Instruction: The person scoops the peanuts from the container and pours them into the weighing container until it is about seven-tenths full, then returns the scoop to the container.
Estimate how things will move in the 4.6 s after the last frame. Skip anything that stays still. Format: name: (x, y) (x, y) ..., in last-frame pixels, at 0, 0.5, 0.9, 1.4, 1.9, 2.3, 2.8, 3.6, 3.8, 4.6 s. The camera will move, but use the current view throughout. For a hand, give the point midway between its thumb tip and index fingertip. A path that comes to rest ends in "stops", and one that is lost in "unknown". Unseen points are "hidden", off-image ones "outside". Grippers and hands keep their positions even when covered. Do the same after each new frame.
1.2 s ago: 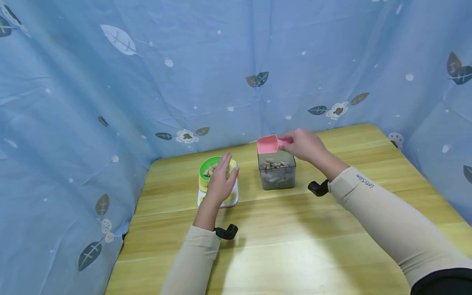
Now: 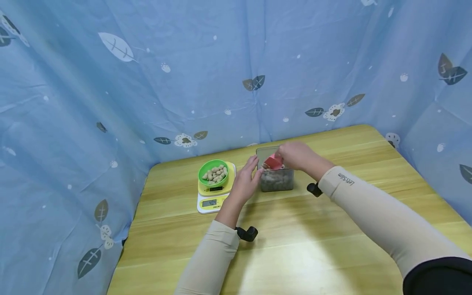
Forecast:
pink plastic scoop: (274, 161) (272, 164) (274, 159) (280, 156) (265, 146) (238, 155) (222, 167) (225, 160) (229, 156) (276, 152)
left hand: (259, 163) (259, 163) (259, 163) (259, 162) (238, 160) (202, 168) (198, 176) (198, 175) (200, 169) (256, 161)
right hand: (281, 162) (278, 166) (281, 159) (289, 155) (274, 146) (245, 154) (227, 166) (232, 160) (235, 155) (284, 153)

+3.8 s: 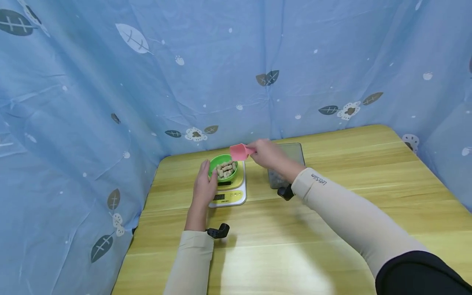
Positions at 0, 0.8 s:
pink plastic scoop: (240, 152) (287, 150)
left hand: (210, 164) (266, 158)
right hand: (246, 151) (296, 151)

